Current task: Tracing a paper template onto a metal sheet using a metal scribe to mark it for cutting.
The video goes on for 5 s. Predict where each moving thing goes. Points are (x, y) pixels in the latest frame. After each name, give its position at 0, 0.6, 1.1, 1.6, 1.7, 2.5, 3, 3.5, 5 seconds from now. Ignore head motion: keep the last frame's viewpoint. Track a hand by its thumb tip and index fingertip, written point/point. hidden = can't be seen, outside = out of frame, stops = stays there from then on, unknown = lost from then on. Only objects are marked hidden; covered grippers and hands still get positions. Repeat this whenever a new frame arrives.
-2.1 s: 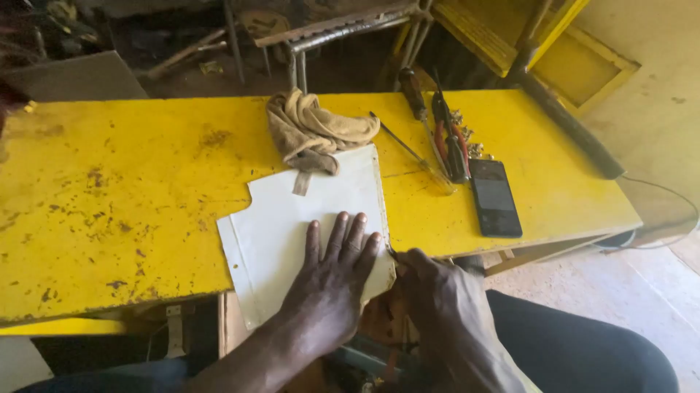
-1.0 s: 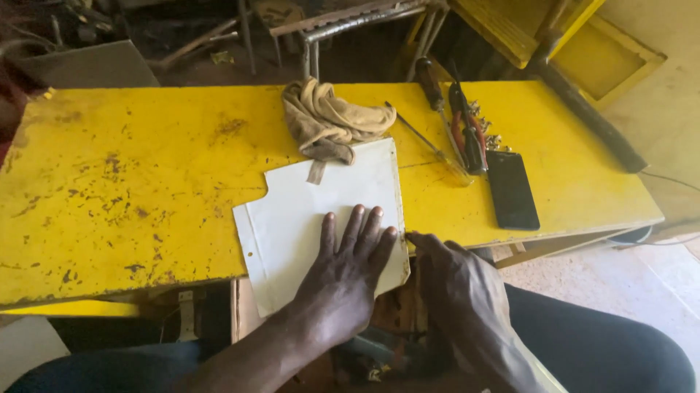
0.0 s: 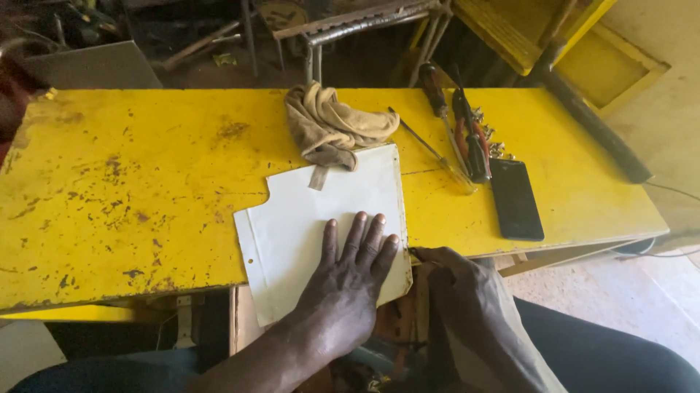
left hand: (371, 296)/(396, 236) (375, 296)/(397, 233) (376, 297)/(398, 235) (373, 296)/(396, 234) (368, 294)/(394, 233) (372, 299)/(395, 237) (373, 296)/(395, 234) (400, 287)/(396, 225) (385, 282)/(397, 222)
right hand: (440, 265)/(419, 253) (424, 256)/(409, 244) (425, 261)/(409, 246) (424, 252)/(411, 242) (423, 257)/(407, 246) (423, 243)/(411, 230) (442, 258)/(434, 250) (433, 252)/(423, 253) (427, 233)/(418, 229)

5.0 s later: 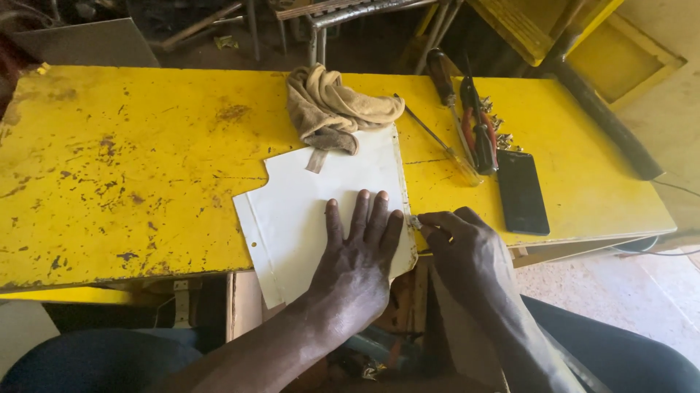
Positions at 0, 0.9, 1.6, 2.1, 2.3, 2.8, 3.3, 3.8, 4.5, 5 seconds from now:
white notched sheet: (326, 212) (327, 211) (328, 213) (328, 212) (328, 213) (329, 213) (336, 216) (334, 217) (336, 200) (331, 204)
long thin metal blade: (498, 302) (419, 227) (419, 227) (418, 237) (415, 226) (537, 302) (409, 226) (483, 326) (523, 297) (468, 269)
left hand: (386, 273)/(401, 212) (387, 272)/(400, 210) (390, 275)/(400, 212) (391, 273)/(401, 212) (394, 274)/(401, 211) (385, 275)/(401, 215) (385, 287)/(405, 218) (376, 289)/(399, 219) (404, 267)/(397, 197) (463, 317)/(455, 353)
right hand: (430, 224)/(422, 220) (432, 228)/(424, 224) (435, 230)/(427, 225) (435, 236)/(422, 236) (432, 228)/(424, 223) (448, 229)/(440, 229) (406, 234)/(404, 239) (419, 229)/(401, 238) (530, 179)/(527, 186) (518, 159)/(521, 164)

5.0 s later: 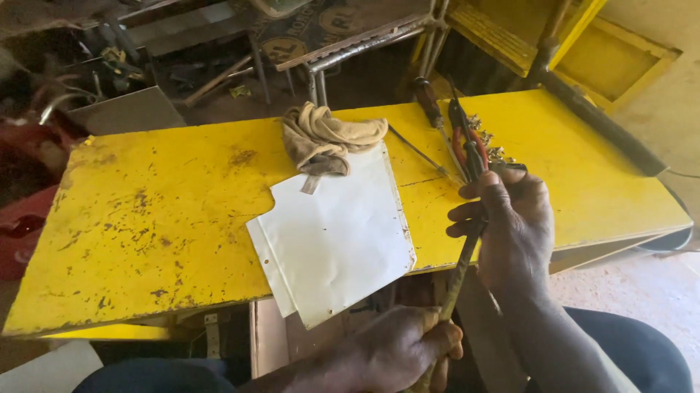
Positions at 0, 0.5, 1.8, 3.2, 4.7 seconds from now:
long thin metal blade: (457, 282) (466, 135) (458, 141) (467, 136) (486, 130)
left hand: (459, 329)/(455, 365) (346, 200)/(379, 228) (355, 287)/(395, 238) (375, 286)/(395, 232) (377, 285)/(396, 232)
right hand: (489, 176)/(495, 180) (431, 212)/(431, 210) (415, 244)/(415, 232) (419, 249)/(415, 237) (421, 239)/(420, 229)

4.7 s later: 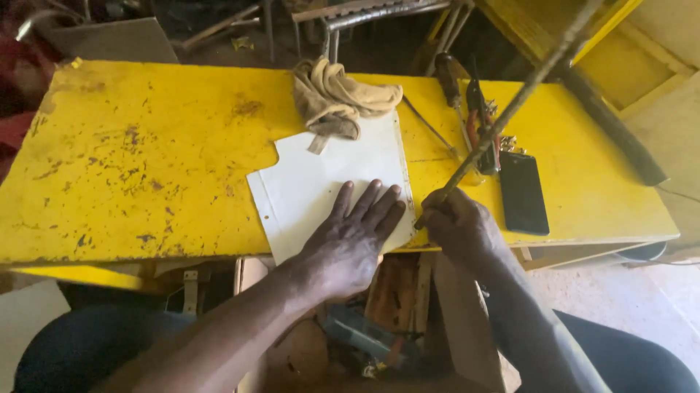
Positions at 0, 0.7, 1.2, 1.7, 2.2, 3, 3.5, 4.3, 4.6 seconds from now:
long thin metal blade: (510, 111) (509, 108) (490, 116) (490, 114) (509, 106) (507, 104) (482, 109) (492, 116) (477, 117)

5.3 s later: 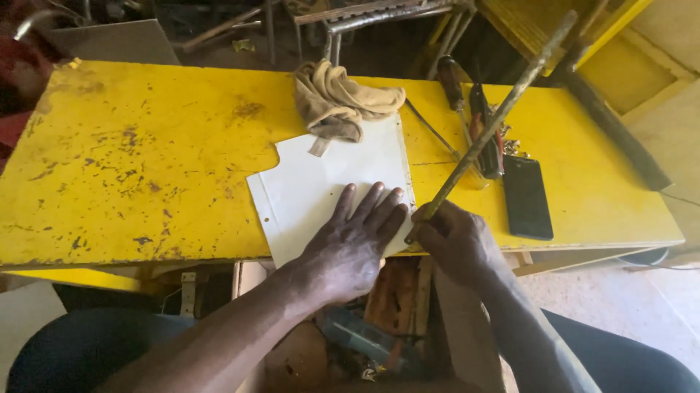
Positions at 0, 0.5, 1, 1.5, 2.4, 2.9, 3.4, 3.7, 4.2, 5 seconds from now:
long thin metal blade: (492, 127) (486, 135) (528, 119) (485, 113) (468, 110) (461, 106) (452, 114) (467, 104) (464, 105) (453, 117)
left hand: (379, 260)/(405, 208) (381, 262)/(403, 210) (371, 269)/(403, 216) (360, 273)/(405, 219) (352, 273)/(400, 220) stops
right hand: (415, 229)/(416, 219) (409, 239)/(409, 230) (429, 210)/(430, 198) (414, 206)/(412, 199) (413, 205)/(411, 197) (415, 206)/(414, 201) (421, 213)/(415, 208) (418, 218)/(418, 211) (418, 207)/(415, 202) (421, 226)/(418, 219)

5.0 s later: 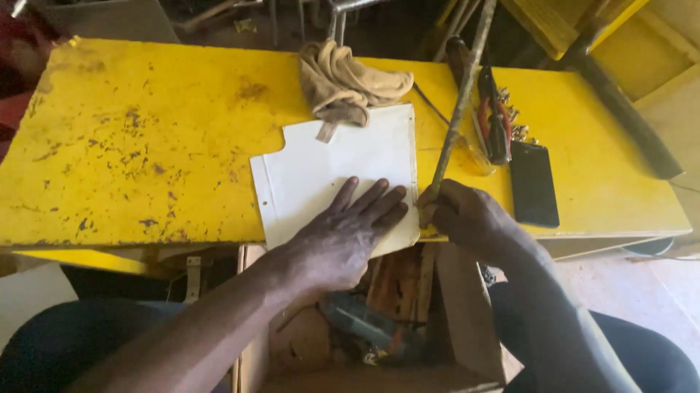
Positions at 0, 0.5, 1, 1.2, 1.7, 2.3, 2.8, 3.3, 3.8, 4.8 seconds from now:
white notched sheet: (338, 183) (339, 188) (339, 184) (339, 184) (340, 187) (339, 185) (338, 184) (338, 184) (341, 182) (362, 196)
long thin metal blade: (462, 100) (488, 98) (460, 105) (457, 107) (497, 95) (477, 113) (475, 113) (464, 113) (560, 107) (620, 109)
left hand: (353, 257)/(406, 205) (354, 264)/(407, 211) (353, 255)/(406, 204) (353, 255)/(406, 205) (355, 259)/(408, 207) (352, 261)/(405, 206) (351, 256)/(407, 203) (355, 258)/(405, 206) (368, 251)/(413, 217) (421, 265)/(433, 253)
right hand: (425, 212)/(422, 205) (426, 207)/(425, 200) (421, 215)/(417, 200) (423, 218)/(419, 203) (423, 203)/(428, 198) (418, 218)/(416, 210) (424, 219)/(423, 210) (415, 224)/(418, 209) (480, 189)/(474, 187) (522, 168)/(507, 157)

